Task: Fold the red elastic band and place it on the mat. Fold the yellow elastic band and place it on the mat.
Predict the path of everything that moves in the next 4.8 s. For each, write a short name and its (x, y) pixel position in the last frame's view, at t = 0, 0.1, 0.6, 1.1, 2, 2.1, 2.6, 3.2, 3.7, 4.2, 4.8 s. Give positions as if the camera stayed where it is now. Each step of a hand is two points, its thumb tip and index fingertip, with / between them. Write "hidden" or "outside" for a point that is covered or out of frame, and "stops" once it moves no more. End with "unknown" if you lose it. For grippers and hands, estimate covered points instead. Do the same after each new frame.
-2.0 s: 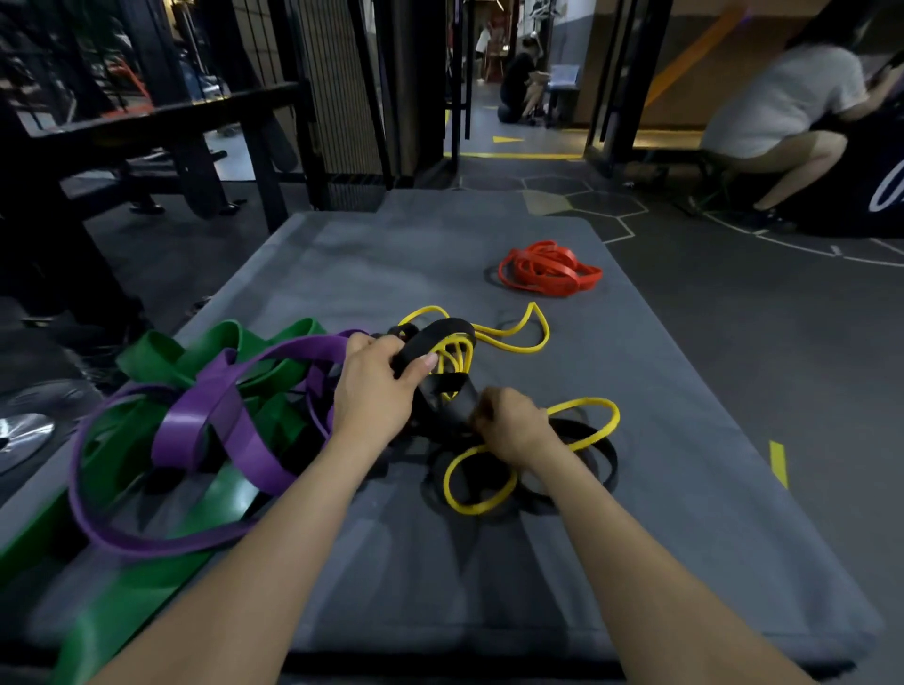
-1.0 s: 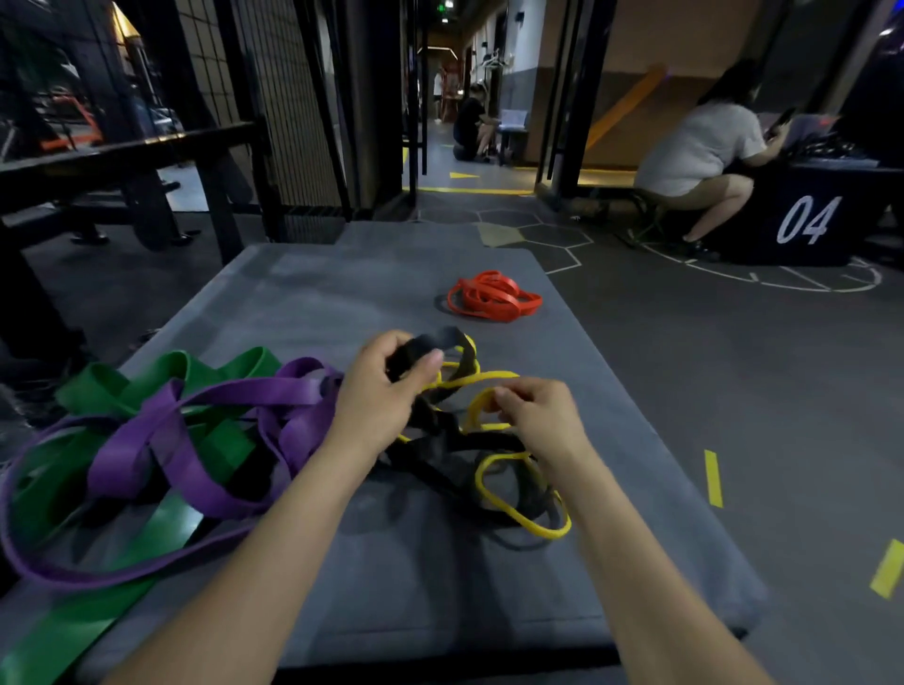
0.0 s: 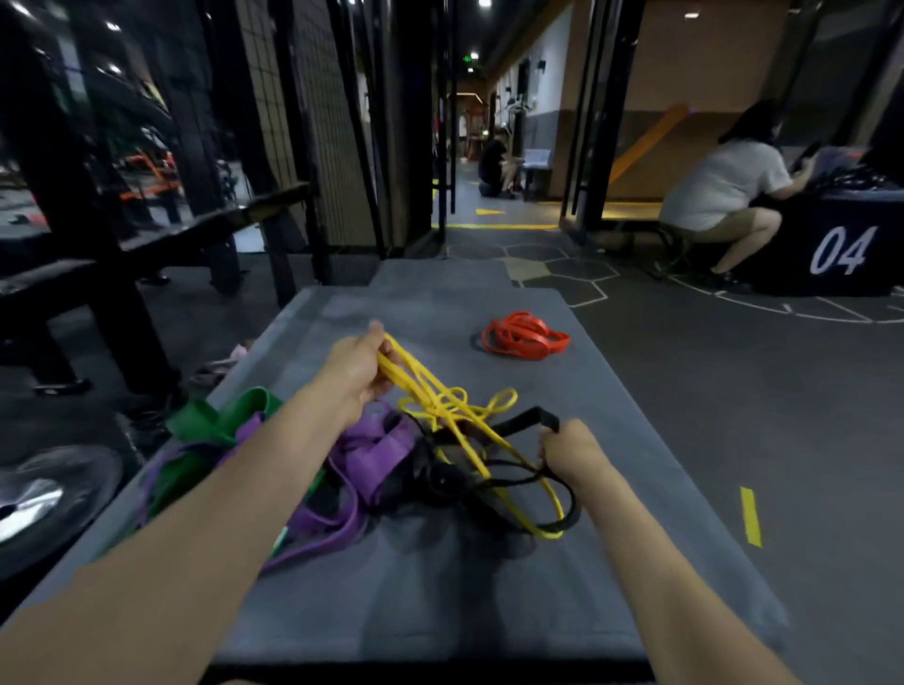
yellow elastic band: (452, 407) (439, 392) (440, 375) (460, 317) (466, 346) (475, 325) (457, 349) (461, 406) (462, 348) (439, 285) (431, 344)
black elastic band: (487, 473) (496, 464) (474, 468) (449, 440) (454, 453) (460, 461) (477, 495) stops
left hand: (377, 321)/(387, 346) (368, 274)/(376, 303) (412, 236)/(433, 262) (451, 171)/(480, 189) (461, 203)/(487, 217) (461, 183)/(491, 191) (433, 207)/(456, 221) (481, 429)/(458, 422) (466, 314)/(459, 320) (443, 255)/(441, 260) (416, 346)/(414, 332)
right hand: (541, 427)/(542, 444) (548, 420)/(558, 436) (540, 399)/(554, 422) (495, 403)/(503, 396) (493, 438)/(508, 423) (487, 455)/(516, 471) (476, 362)/(504, 353) (502, 413)/(515, 407) (479, 350)/(486, 351) (455, 290)/(467, 287) (463, 361)/(467, 359)

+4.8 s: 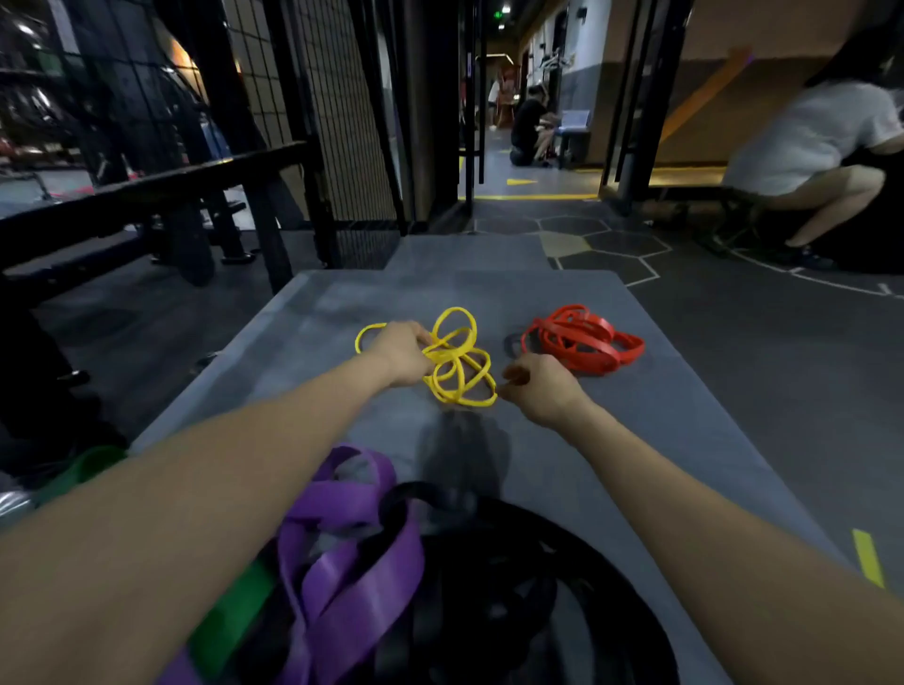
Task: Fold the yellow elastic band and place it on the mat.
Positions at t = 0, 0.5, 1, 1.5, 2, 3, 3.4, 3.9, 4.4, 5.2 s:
yellow elastic band: (452, 362) (434, 368) stops
black elastic band: (516, 593) (501, 604) (496, 562) (640, 535) (648, 564) (670, 588) (643, 590) (664, 559) (632, 548) (697, 603)
purple elastic band: (339, 565) (202, 565) (202, 587) (253, 605) (265, 594) (259, 607) (261, 597) (254, 597) (231, 592) (225, 615)
left hand: (430, 365)/(427, 343) (407, 538)/(398, 531) (371, 600)/(354, 550) (508, 611)/(502, 581) (532, 666)/(530, 658) (424, 647)/(417, 598) (436, 648)/(396, 516) outside/(515, 591) (458, 537)/(402, 541) (422, 540)/(417, 589)
right hand: (498, 390)/(504, 384) (442, 548)/(452, 560) (500, 652)/(516, 565) (832, 569)/(798, 526) (666, 639)/(673, 528) outside/(628, 644) (646, 653)/(630, 620) outside/(684, 585) (862, 680)/(788, 572) (545, 671)/(554, 617)

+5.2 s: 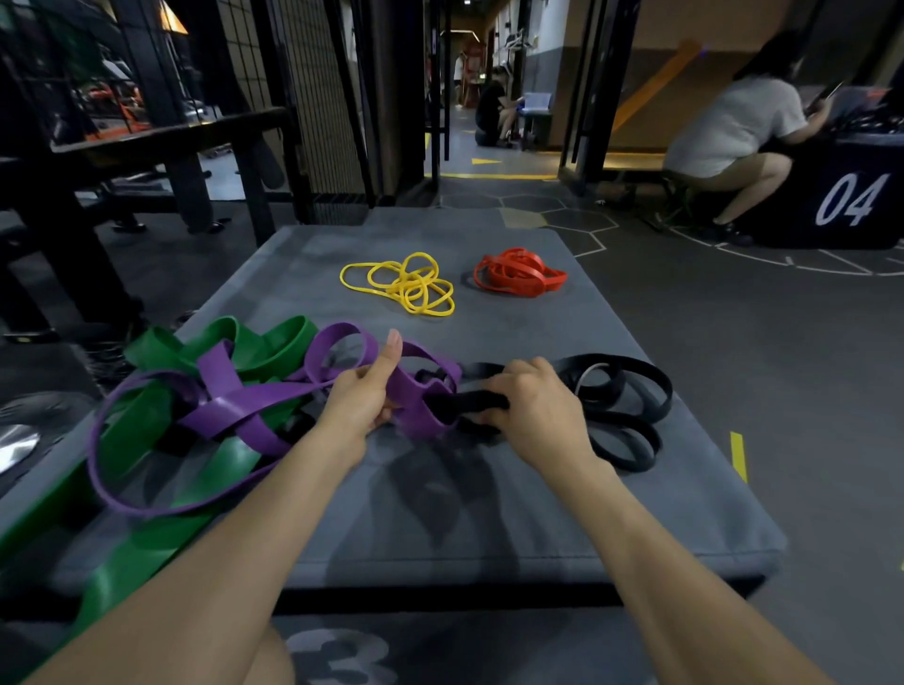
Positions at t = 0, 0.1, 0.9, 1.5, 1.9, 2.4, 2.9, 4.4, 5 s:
black elastic band: (572, 403) (576, 400) (581, 402) (572, 398) (570, 392) (564, 394) (549, 378) (523, 419) (571, 416)
purple elastic band: (275, 407) (274, 408) (281, 417) (284, 412) (277, 408) (279, 417) (277, 418) (236, 449) (307, 429)
left hand: (403, 330)/(400, 371) (403, 331)/(406, 369) (459, 440)/(477, 371) (468, 421)/(426, 424) (476, 397)/(458, 394) (466, 384)/(464, 376) (427, 427)/(402, 406) (324, 456)/(340, 429) (583, 459)/(527, 349)
right hand: (473, 407)/(480, 388) (489, 394)/(497, 381) (465, 402)/(490, 385) (508, 395)/(537, 394) (522, 376)/(542, 397) (470, 454)/(500, 420) (548, 360)/(558, 394) (547, 437)/(537, 409) (638, 422)/(647, 380)

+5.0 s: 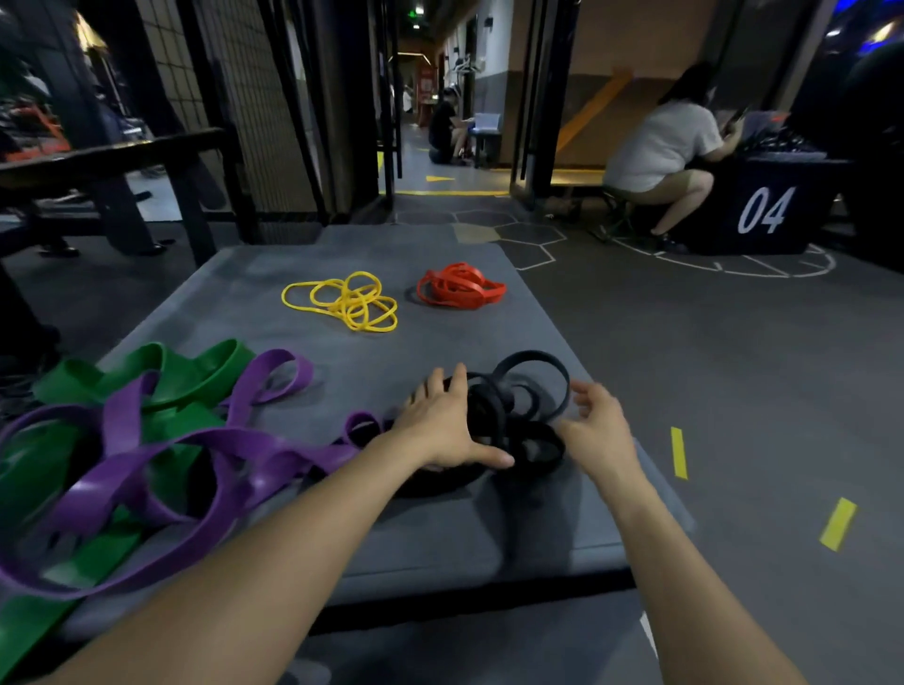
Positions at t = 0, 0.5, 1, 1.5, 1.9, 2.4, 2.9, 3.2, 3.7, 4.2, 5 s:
black elastic band: (501, 421) (476, 406) (410, 368) (425, 345) (434, 339) (430, 372) (445, 335) (443, 354) (456, 359) (485, 332) (378, 298)
left hand: (511, 461)/(459, 359) (447, 399)/(452, 377) (385, 378)/(411, 340) (310, 325)/(338, 324) (295, 304)/(321, 302) (431, 277)/(407, 318) (356, 295)/(347, 314) (309, 307)/(304, 325) (308, 292)/(321, 314) (418, 360)/(450, 307) (315, 134)/(310, 178)
right hand: (561, 422)/(570, 382) (499, 423)/(528, 402) (455, 384)/(474, 345) (493, 322)/(522, 328) (539, 340)/(548, 328) (460, 347)/(462, 347) (564, 267)/(560, 269) (591, 278)/(584, 287) (610, 295)/(594, 316) (558, 165)/(547, 198) (512, 142)/(541, 167)

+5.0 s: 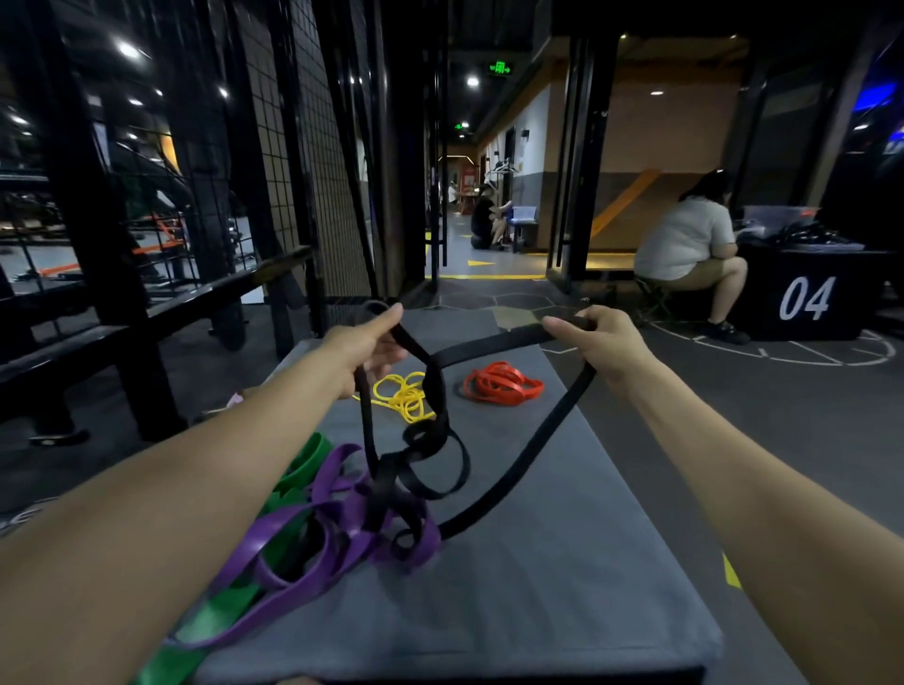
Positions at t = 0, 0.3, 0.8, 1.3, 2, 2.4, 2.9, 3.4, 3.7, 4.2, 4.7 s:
black elastic band: (445, 424) (427, 451) (434, 484) (432, 475) (418, 512) (432, 507) (443, 499) (477, 491) (494, 472) (454, 443) (431, 415)
purple elastic band: (318, 537) (318, 537) (318, 537) (318, 537) (318, 537) (318, 537) (318, 537) (318, 537) (318, 537) (314, 516) (315, 523)
left hand: (406, 309)/(400, 336) (337, 329)/(331, 352) (386, 325)/(379, 347) (350, 327)/(353, 349) (371, 368)/(377, 389) (359, 396)/(362, 422) (446, 343)/(448, 370) (489, 380)/(473, 396) (451, 520)/(444, 503) (413, 386)/(410, 386) (429, 309)/(437, 300)
right hand: (544, 316)/(566, 332) (637, 371)/(660, 380) (451, 480)/(453, 447) (484, 459)/(471, 456) (392, 522)/(405, 505) (455, 457)/(462, 432) (431, 456)/(450, 428) (483, 434)/(484, 444) (537, 404)/(536, 397) (507, 405)/(526, 410) (417, 400)/(440, 360)

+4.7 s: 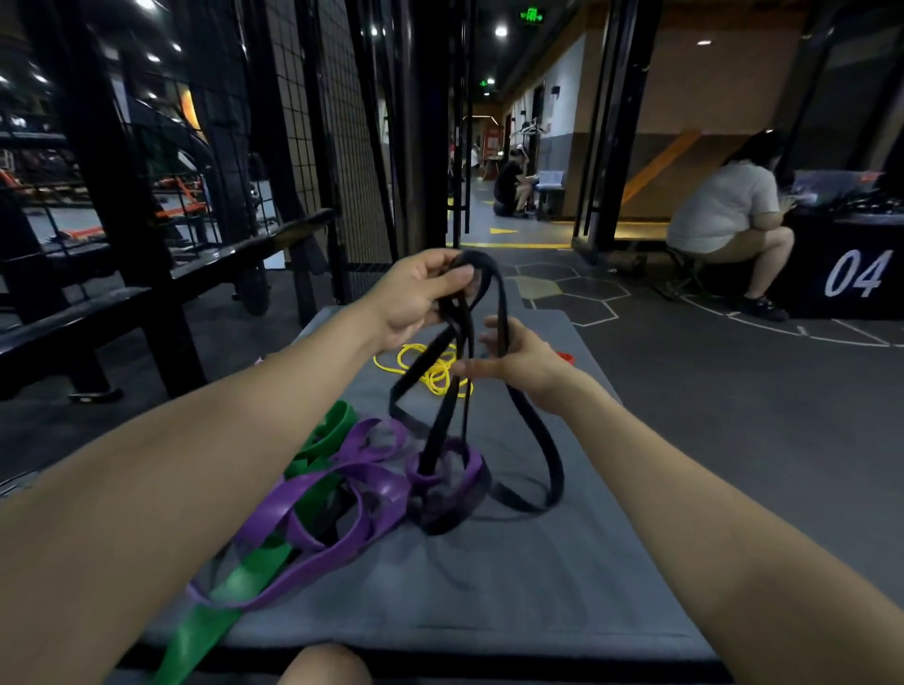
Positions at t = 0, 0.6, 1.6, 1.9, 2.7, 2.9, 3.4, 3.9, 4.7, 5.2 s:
black elastic band: (466, 388) (516, 355) (496, 402) (456, 444) (461, 441) (472, 400) (536, 390) (541, 353) (510, 284) (502, 311)
purple elastic band: (346, 506) (346, 506) (346, 506) (346, 506) (346, 506) (348, 486) (383, 488) (376, 502) (345, 473) (354, 469)
left hand: (467, 275)/(477, 264) (475, 408)/(472, 394) (412, 385)/(408, 408) (378, 375)/(369, 398) (449, 353)/(455, 351) (464, 303)/(469, 298) (514, 394)/(512, 374) (513, 419)/(514, 383) (437, 219)/(437, 202) (497, 226)/(497, 216)
right hand: (452, 373)/(475, 330) (544, 269)/(542, 277) (557, 357)/(562, 372) (539, 396)/(565, 420) (478, 440)/(501, 369) (461, 370)/(465, 333) (580, 214)/(576, 222) (653, 159)/(643, 167) (643, 252)/(636, 256) (476, 299)/(498, 304)

